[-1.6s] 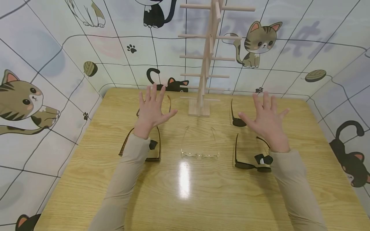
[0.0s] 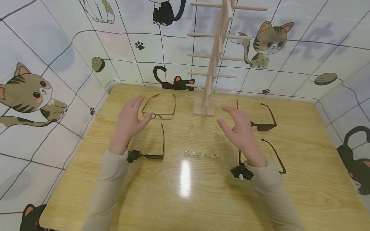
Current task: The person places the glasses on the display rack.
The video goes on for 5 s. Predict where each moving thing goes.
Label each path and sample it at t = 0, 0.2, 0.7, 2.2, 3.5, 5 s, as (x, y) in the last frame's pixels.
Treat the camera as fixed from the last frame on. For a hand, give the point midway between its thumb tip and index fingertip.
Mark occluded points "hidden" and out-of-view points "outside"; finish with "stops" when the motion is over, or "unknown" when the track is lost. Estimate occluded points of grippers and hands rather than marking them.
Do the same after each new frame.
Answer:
brown-tinted sunglasses: (144, 155) (144, 155) (144, 155) (144, 154) (161, 144) (202, 124)
left hand: (149, 104) (145, 107) (134, 119) (129, 143) (145, 131) (184, 114)
right hand: (222, 114) (213, 117) (193, 128) (165, 153) (185, 143) (225, 124)

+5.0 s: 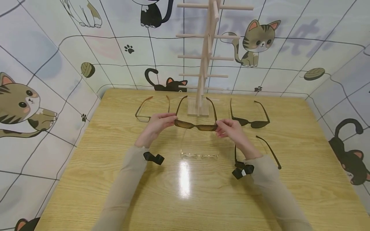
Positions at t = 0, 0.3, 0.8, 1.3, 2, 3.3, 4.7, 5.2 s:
brown-tinted sunglasses: (195, 125) (197, 118) (199, 113) stops
left hand: (178, 116) (180, 109) (182, 105) (183, 105) (182, 105) (159, 107) (134, 112) (137, 111)
right hand: (219, 123) (220, 116) (221, 108) (220, 108) (220, 109) (208, 112) (171, 116) (169, 114)

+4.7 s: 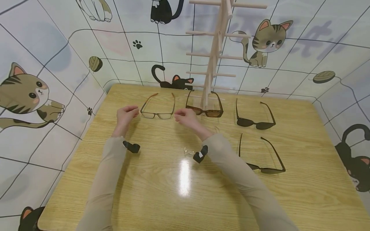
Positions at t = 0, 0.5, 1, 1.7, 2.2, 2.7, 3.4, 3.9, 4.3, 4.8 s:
gray-framed glasses with orange temple tips: (157, 114) (157, 114) (156, 114) (151, 114) (150, 113) (152, 113) (163, 115) (174, 119) (181, 120) (192, 120)
left hand: (140, 108) (143, 107) (143, 108) (137, 107) (135, 106) (136, 106) (146, 107) (156, 107) (164, 108) (175, 108)
right hand: (177, 114) (175, 112) (174, 111) (170, 111) (169, 109) (173, 109) (187, 113) (198, 118) (205, 120) (217, 120)

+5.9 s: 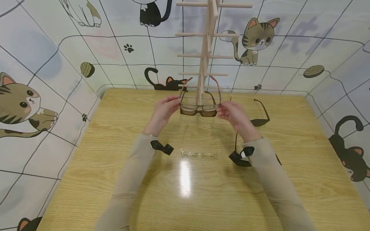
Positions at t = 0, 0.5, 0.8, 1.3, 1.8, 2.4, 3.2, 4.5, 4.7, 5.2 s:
left hand: (182, 99) (184, 96) (183, 96) (183, 96) (182, 96) (177, 102) (175, 117) (181, 142) (182, 144) (183, 147)
right hand: (221, 104) (222, 100) (221, 100) (221, 100) (221, 102) (221, 114) (221, 129) (223, 144) (223, 145) (222, 147)

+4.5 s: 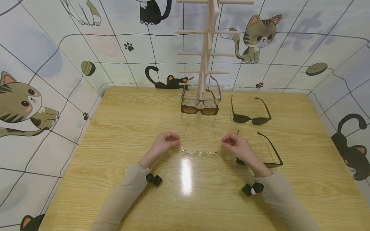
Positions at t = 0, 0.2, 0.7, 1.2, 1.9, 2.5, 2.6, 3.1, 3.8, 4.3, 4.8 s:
thin gold clear-lens glasses: (200, 152) (200, 152) (200, 152) (200, 152) (199, 151) (198, 149) (199, 148) (201, 144) (203, 129) (204, 114) (203, 99)
left hand: (182, 141) (183, 143) (184, 146) (185, 147) (182, 146) (181, 143) (181, 143) (180, 137) (182, 123) (182, 109) (182, 95)
right hand: (224, 143) (224, 144) (222, 146) (221, 148) (220, 147) (221, 145) (221, 144) (225, 139) (229, 124) (229, 109) (229, 95)

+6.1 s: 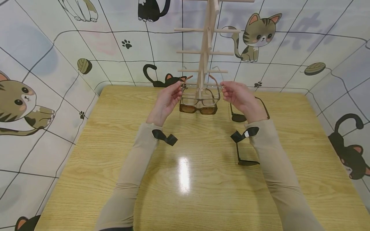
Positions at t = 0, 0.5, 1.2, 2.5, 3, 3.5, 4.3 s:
left hand: (183, 83) (183, 83) (179, 89) (198, 116) (211, 127) (224, 139) (238, 155)
right hand: (223, 84) (223, 85) (229, 93) (244, 122) (254, 130) (267, 137) (286, 148)

